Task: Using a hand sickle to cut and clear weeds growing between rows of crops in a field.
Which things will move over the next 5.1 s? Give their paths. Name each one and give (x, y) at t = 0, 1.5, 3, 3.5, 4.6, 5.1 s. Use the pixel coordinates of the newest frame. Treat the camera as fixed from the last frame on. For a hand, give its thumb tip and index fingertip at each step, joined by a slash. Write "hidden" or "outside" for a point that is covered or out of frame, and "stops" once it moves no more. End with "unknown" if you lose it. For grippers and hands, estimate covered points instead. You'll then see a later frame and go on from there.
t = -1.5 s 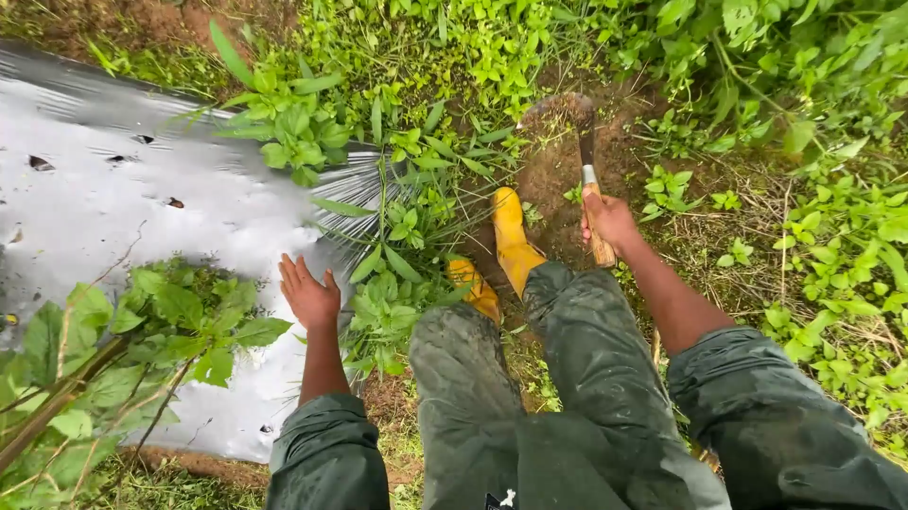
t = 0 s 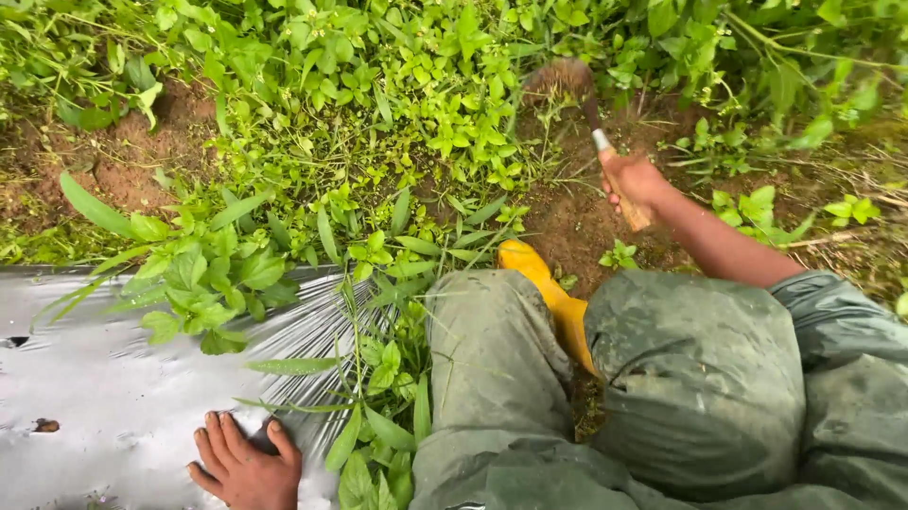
hand sickle with wooden handle: (599, 137) (549, 144) (542, 114) (521, 156) (593, 147) (571, 185)
left hand: (271, 421)/(222, 416) (272, 402)/(234, 397) (268, 403)/(234, 395) (270, 404)/(238, 394) (482, 192)/(462, 147) (472, 174)/(450, 133)
right hand: (604, 156)/(605, 181) (557, 161)/(548, 186) (540, 143)/(535, 148) (527, 171)/(528, 194) (592, 162)/(577, 179) (576, 205)/(571, 225)

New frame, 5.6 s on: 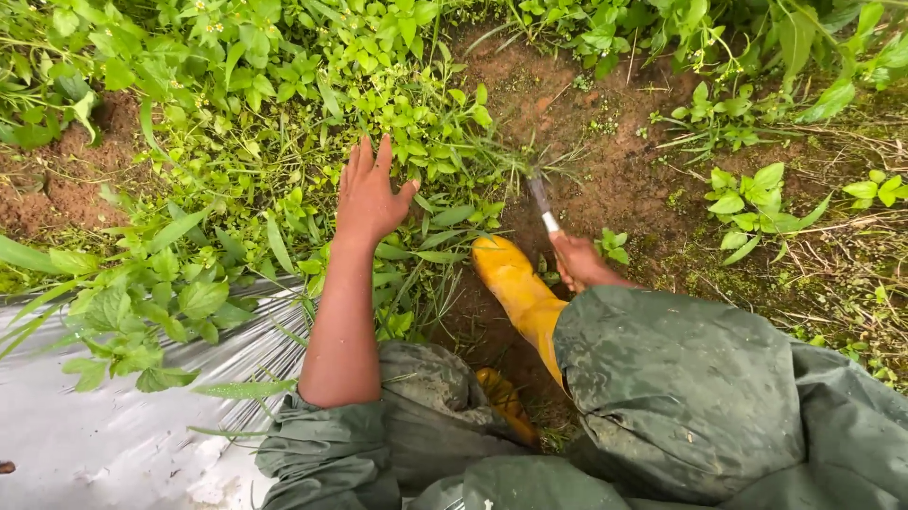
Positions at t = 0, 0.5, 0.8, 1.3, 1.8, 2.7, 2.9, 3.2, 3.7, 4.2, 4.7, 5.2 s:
hand sickle with wooden handle: (548, 218) (567, 192) (560, 211) (564, 189) (570, 131) (543, 119) (561, 84) (536, 89) (537, 64) (510, 77) (489, 140) (508, 188)
left hand: (416, 185)/(386, 140) (422, 187)/(391, 141) (418, 186)/(387, 141) (419, 187)/(391, 142) (418, 193)/(390, 150) (417, 194)/(388, 153) (424, 195)/(395, 152) (419, 192)/(391, 151) (419, 190)/(389, 142) (416, 191)/(388, 149) (404, 193)/(374, 153) (396, 187)/(363, 146)
right hand: (558, 233)/(556, 258) (576, 210)/(571, 235) (570, 226)/(570, 254) (569, 206)/(561, 233) (568, 145)/(554, 168) (547, 134)/(543, 161) (554, 100)/(538, 119) (542, 107)/(531, 139) (536, 79)/(515, 99) (514, 92)/(503, 118) (499, 149)/(503, 176) (522, 197)/(534, 214)

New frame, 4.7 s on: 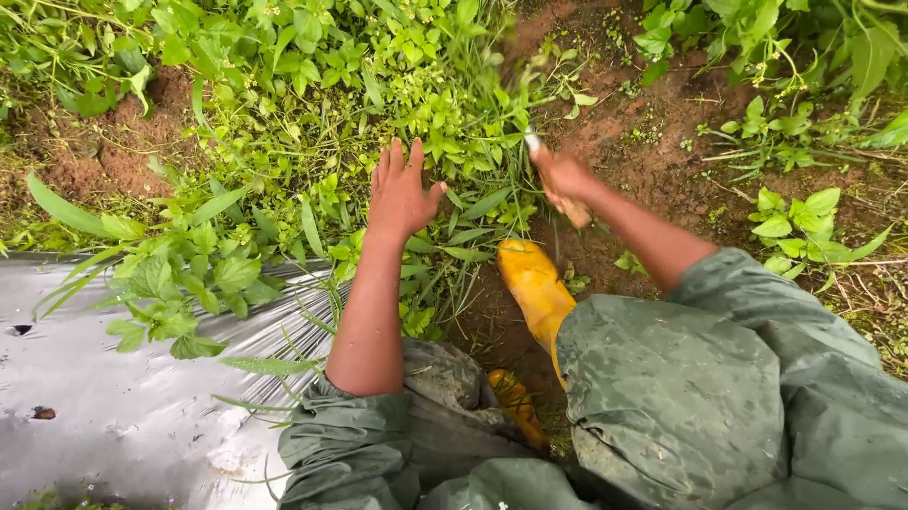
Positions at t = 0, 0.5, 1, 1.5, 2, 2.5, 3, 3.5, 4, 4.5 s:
hand sickle with wooden handle: (532, 140) (547, 190) (563, 191) (567, 186) (569, 123) (555, 100) (502, 132) (533, 167) (562, 216) (571, 230)
left hand: (442, 186)/(416, 144) (435, 179)/(406, 135) (434, 185)/(402, 139) (441, 186)/(411, 139) (437, 191)/(408, 145) (430, 189)/(399, 144) (425, 189)/(396, 144) (424, 185)/(395, 136) (415, 192)/(386, 140) (414, 193)/(389, 139)
right hand: (541, 150)/(542, 178) (561, 201)/(570, 219) (576, 207)/(586, 226) (580, 199)/(583, 223) (573, 140)/(560, 162) (562, 117)/(546, 143) (511, 147)/(514, 174) (545, 182)/(551, 204) (575, 230)/(585, 246) (586, 243)/(598, 264)

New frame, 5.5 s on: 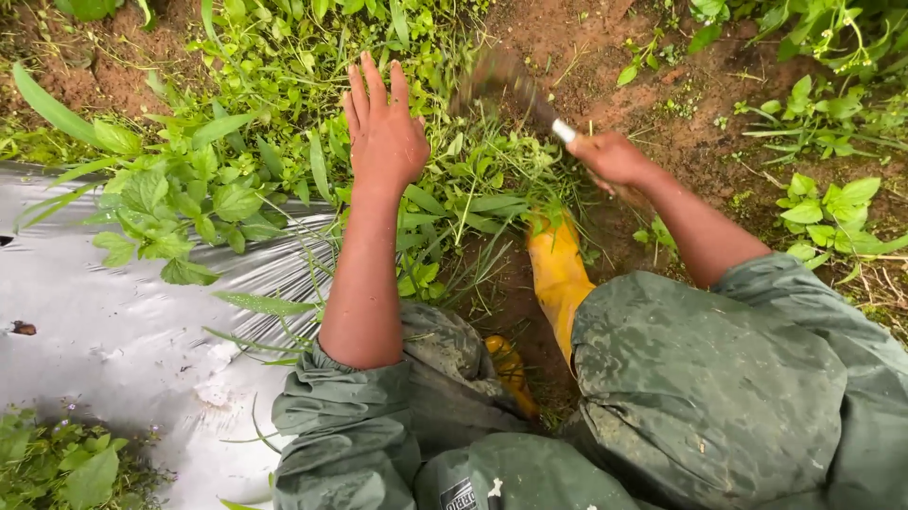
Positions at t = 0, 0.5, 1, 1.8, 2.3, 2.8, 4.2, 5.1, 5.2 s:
hand sickle with wooden handle: (562, 130) (606, 105) (664, 108) (614, 161) (598, 149) (571, 122) (579, 126) outside outside
left hand: (409, 122)/(392, 64) (424, 119)/(403, 59) (435, 118)/(413, 59) (439, 115)/(417, 52) (425, 113)/(407, 52) (408, 111)/(381, 56) (394, 100)/(354, 36) (251, 340)/(220, 336) (252, 339)/(219, 336)
right hand: (574, 146)/(585, 171) (612, 124)/(606, 151) (662, 129)/(647, 147) (620, 182)/(608, 200) (603, 170)/(594, 191) (573, 144)/(566, 162) (582, 146)/(579, 170) (611, 6)/(584, 27) outside/(572, 5)

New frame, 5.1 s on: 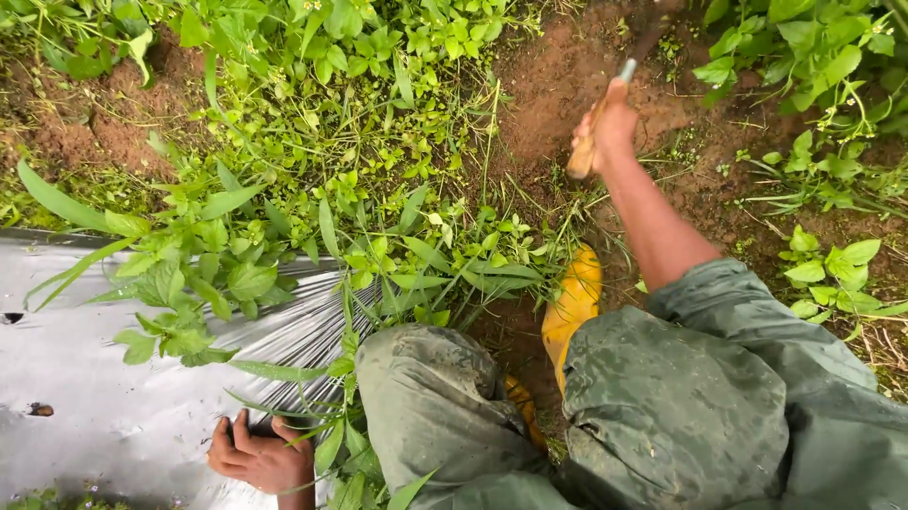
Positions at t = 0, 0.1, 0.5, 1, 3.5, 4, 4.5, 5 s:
hand sickle with wooden handle: (627, 69) (616, 58) (599, 60) (574, 146) (526, 62) (538, 67) (568, 47) (543, 92)
left hand: (273, 421)/(241, 416) (274, 421)/(241, 416) (271, 423)/(240, 415) (277, 430)/(244, 422) (295, 405)/(246, 406) (290, 401)/(243, 404) stops
right hand: (623, 84)/(596, 102) (610, 71)/(584, 82) (590, 72)/(569, 88) (570, 174)/(577, 194) (531, 76)/(518, 103) (547, 83)/(533, 111) (571, 60)/(556, 91) (550, 108)/(547, 138)

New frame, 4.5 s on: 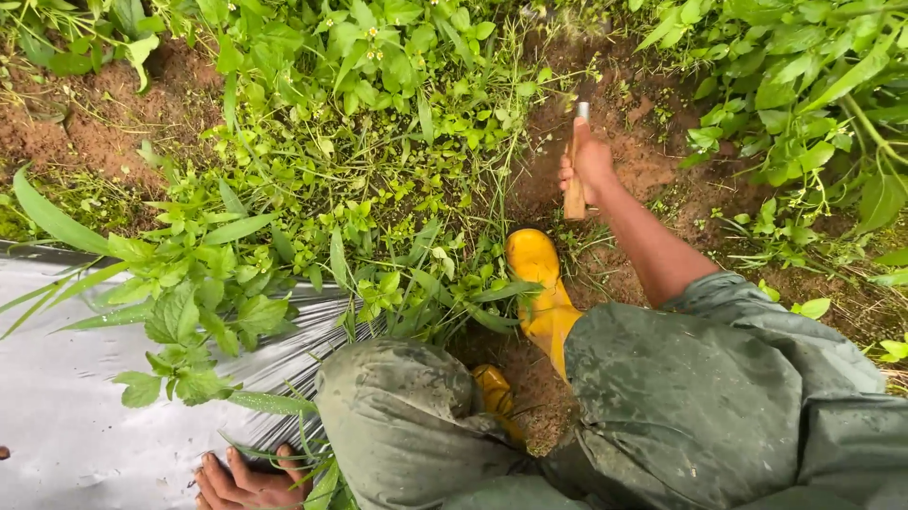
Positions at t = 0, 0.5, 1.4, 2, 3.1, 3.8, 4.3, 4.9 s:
hand sickle with wooden handle: (582, 111) (554, 148) (548, 180) (545, 168) (557, 195) (535, 193) (560, 199) (498, 122)
right hand: (583, 122)/(567, 148) (560, 162)/(556, 190) (555, 191)/(554, 215) (556, 175)/(556, 204) (566, 207)/(572, 230) (553, 198)/(551, 218) (571, 212)/(581, 232) (502, 135)/(496, 150)

